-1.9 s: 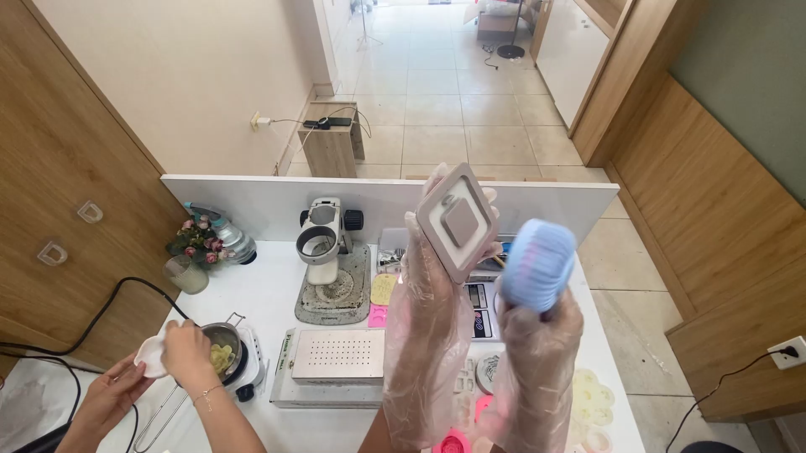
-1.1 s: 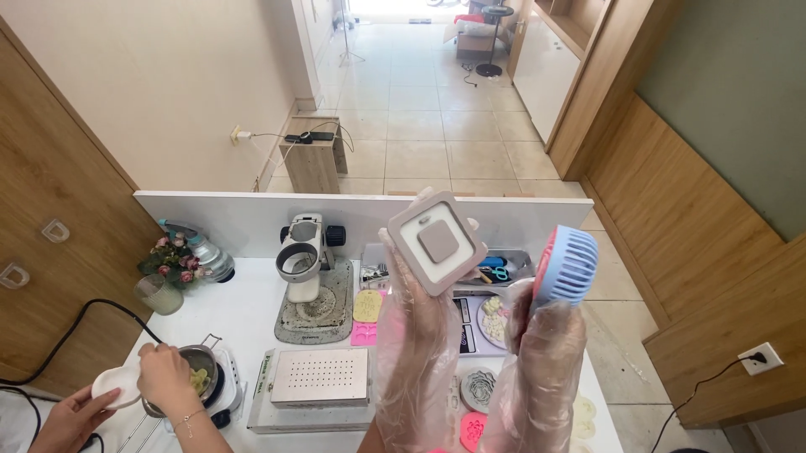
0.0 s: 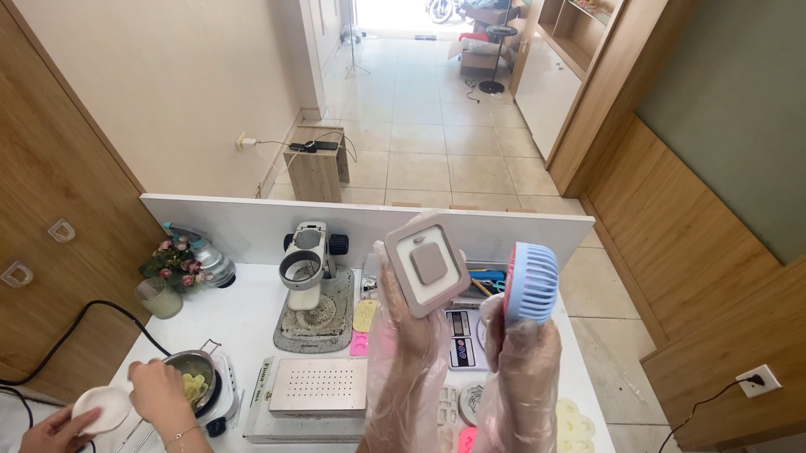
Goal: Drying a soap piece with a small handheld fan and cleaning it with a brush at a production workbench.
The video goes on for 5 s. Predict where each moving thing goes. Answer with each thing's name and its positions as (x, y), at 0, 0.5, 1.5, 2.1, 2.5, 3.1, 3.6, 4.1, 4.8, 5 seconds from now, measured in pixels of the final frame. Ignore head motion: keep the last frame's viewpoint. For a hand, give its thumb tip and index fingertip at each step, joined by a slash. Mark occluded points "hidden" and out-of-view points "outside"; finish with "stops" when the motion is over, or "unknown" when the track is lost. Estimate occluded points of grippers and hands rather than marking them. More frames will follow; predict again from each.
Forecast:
square taupe silicone mold with white casting: (427, 262) (437, 266) (446, 272) (423, 269) (419, 278) (410, 276) (394, 233) (340, 252) (379, 252) (394, 254)
blue and pink handheld fan: (530, 293) (525, 301) (534, 313) (478, 330) (543, 346) (497, 331) (652, 92) (654, 63) (686, 105) (668, 96)
left hand: (100, 414)/(96, 405) (255, 391)/(248, 365) (405, 270)/(464, 252) (374, 264)/(433, 238) (379, 275)/(432, 253) (368, 316)/(379, 275) (206, 367)/(203, 360) (278, 319)/(281, 297) (385, 286)/(357, 255) (385, 279)/(367, 254)
right hand: (527, 324)/(489, 313) (510, 327)/(494, 325) (500, 335)/(504, 317) (474, 346)/(472, 330) (517, 372)/(506, 334) (497, 356)/(485, 341) (692, 67)/(637, 107) (680, 25)/(633, 77) (696, 81)/(665, 128) (673, 83)/(655, 133)

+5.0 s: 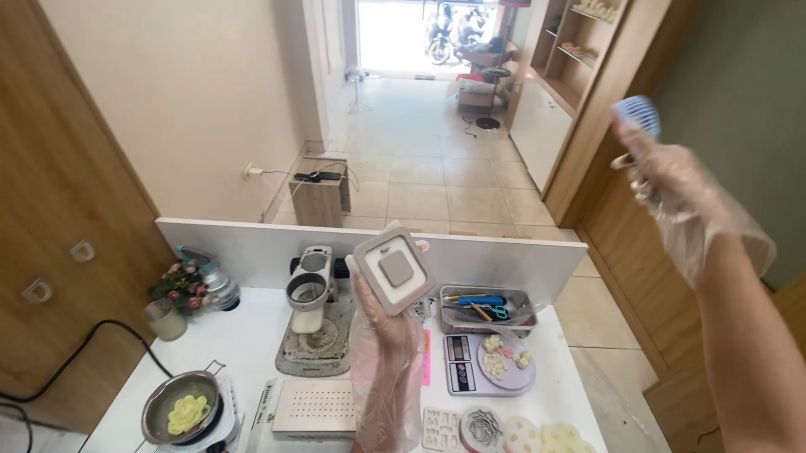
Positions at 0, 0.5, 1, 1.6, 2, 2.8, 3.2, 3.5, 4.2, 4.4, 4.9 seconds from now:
square taupe silicone mold with white casting: (394, 268) (402, 277) (432, 294) (412, 297) (408, 291) (404, 293) (402, 292) (399, 287) (401, 293) stops
blue and pink handheld fan: (639, 130) (695, 306) (503, 348) (474, 347) (474, 336) (481, 342) (462, 358) (453, 371) (484, 356) (460, 360) (531, 348)
left hand: (386, 291)/(369, 268) (372, 277)/(392, 249) (388, 291)/(420, 255) (365, 291)/(393, 258) (357, 287)/(393, 248) (355, 281)/(385, 247) (354, 296)/(382, 251) (347, 287)/(376, 246) (352, 288)/(383, 247) (358, 287)/(389, 249) (367, 277)/(402, 245)
right hand: (641, 119)/(629, 162) (657, 349)/(612, 347) (492, 361)/(495, 347) (461, 380)/(464, 348) (456, 369)/(467, 337) (444, 349)/(458, 334) (451, 358)/(465, 330) (443, 355)/(457, 338) (459, 347)/(470, 329) (451, 352)/(461, 334) (490, 340)/(496, 342)

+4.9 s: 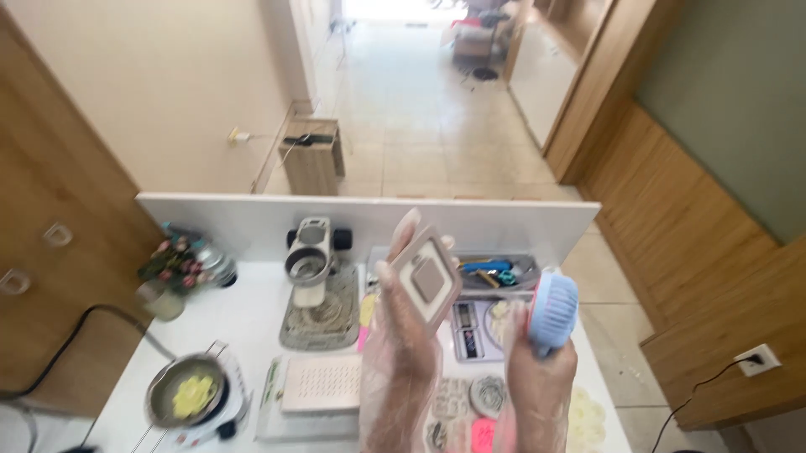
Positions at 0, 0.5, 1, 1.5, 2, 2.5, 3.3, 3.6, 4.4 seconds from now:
square taupe silicone mold with white casting: (426, 278) (442, 275) (433, 282) (410, 283) (426, 283) (418, 277) (411, 282) (412, 286) (371, 280)
blue and pink handheld fan: (552, 320) (503, 328) (526, 337) (524, 326) (498, 316) (480, 318) (502, 313) (504, 309) (463, 297)
left hand: (382, 263)/(415, 220) (396, 266)/(425, 228) (379, 272)/(417, 230) (365, 275)/(395, 238) (377, 272)/(404, 234) (370, 261)/(400, 227) (386, 266)/(395, 235) (376, 267)/(395, 233) (314, 278)/(359, 223)
right hand: (509, 314)/(514, 314) (491, 327)/(497, 322) (507, 322)/(515, 313) (496, 319)/(506, 321) (477, 317)/(483, 308) (463, 321)/(472, 304) (460, 320)/(464, 315) (461, 316)/(464, 315) (431, 296)/(440, 286)

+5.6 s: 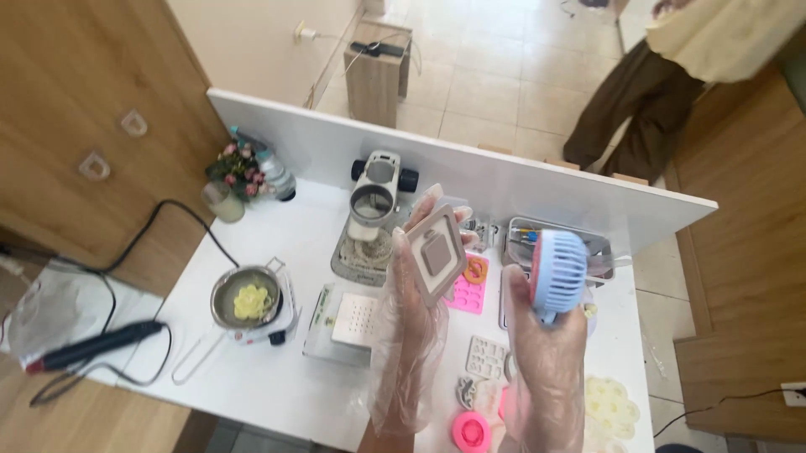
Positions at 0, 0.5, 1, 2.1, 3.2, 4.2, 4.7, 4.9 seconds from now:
square taupe silicone mold with white casting: (436, 253) (412, 240) (384, 239) (409, 257) (470, 226) (391, 239) (371, 240) (366, 238)
blue and pink handheld fan: (555, 281) (487, 281) (477, 291) (474, 336) (497, 304) (430, 281) (435, 270) (404, 277)
left hand: (399, 234)/(438, 198) (372, 213)/(420, 192) (347, 207)/(400, 194) (376, 227)/(422, 219) (445, 195)/(489, 193) (360, 203)/(417, 198) (334, 204)/(389, 200) (332, 202)/(389, 197)
right hand: (508, 279)/(516, 277) (450, 294)/(478, 285) (438, 304)/(457, 305) (447, 349)/(466, 343) (483, 308)/(510, 281) (402, 304)/(424, 294) (400, 289)/(413, 290) (387, 295)/(408, 292)

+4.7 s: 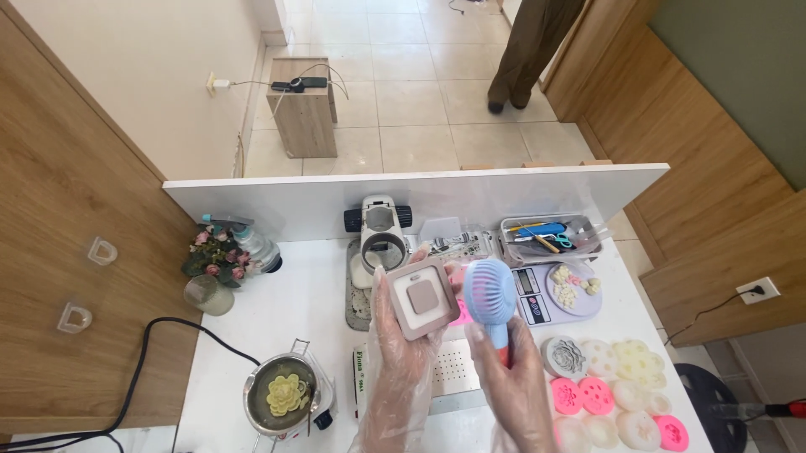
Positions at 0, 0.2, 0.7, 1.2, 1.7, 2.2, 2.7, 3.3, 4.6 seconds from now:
square taupe silicone mold with white casting: (423, 297) (421, 298) (419, 308) (425, 318) (433, 326) (425, 340) (455, 364) (453, 351) (388, 337)
blue and pink handheld fan: (491, 305) (466, 321) (480, 348) (496, 342) (492, 348) (507, 336) (544, 363) (537, 347) (451, 343)
left hand: (376, 274)/(423, 250) (376, 273)/(427, 249) (373, 287)/(421, 261) (378, 296)/(428, 270) (399, 300)/(440, 274) (388, 311)/(439, 294) (426, 344)/(439, 324) (436, 324)/(449, 319) (369, 321)/(377, 315)
right hand: (468, 336)/(474, 330) (461, 347)/(471, 334) (466, 366)/(478, 342) (467, 366)/(480, 349) (460, 371)/(472, 355) (473, 356)/(479, 354) (498, 363)/(498, 369) (475, 352)/(486, 358) (443, 366)/(452, 364)

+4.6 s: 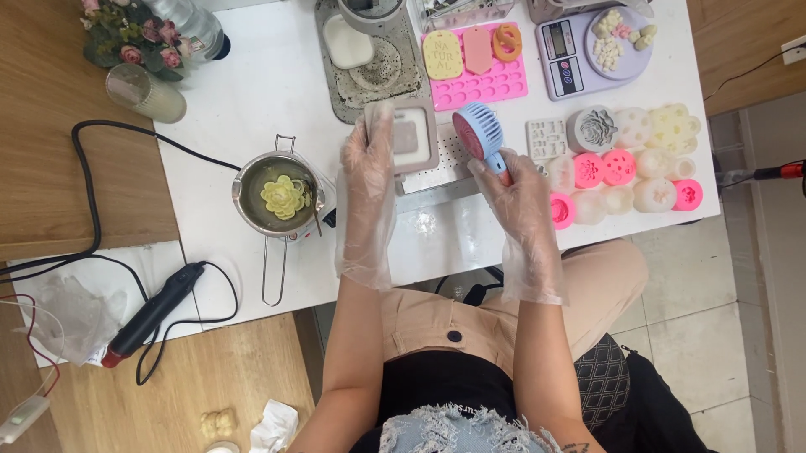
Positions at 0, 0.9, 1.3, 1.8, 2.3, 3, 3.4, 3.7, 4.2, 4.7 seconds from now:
square taupe silicone mold with white casting: (404, 136) (412, 163) (411, 157) (407, 152) (460, 137) (482, 134) (486, 129) (488, 104) (489, 131) (490, 139)
blue and pink handheld fan: (482, 138) (472, 138) (485, 135) (472, 144) (481, 183) stops
left hand: (379, 116)/(387, 110) (407, 140)/(404, 133) (410, 143)/(395, 126) (391, 140)/(385, 126) (440, 123)/(441, 106) (454, 119)/(460, 118) (457, 106)/(469, 119) (430, 109)/(465, 112) (463, 112)/(476, 116) (463, 116)/(479, 117)
right hand: (473, 165)/(481, 164) (474, 174)/(497, 145) (484, 172)/(500, 146) (484, 165)/(485, 162) (496, 168)/(512, 162) (519, 109)/(494, 123) (523, 108)/(489, 119) (526, 113)/(503, 110) (526, 119)/(507, 131) (529, 121)/(514, 159)

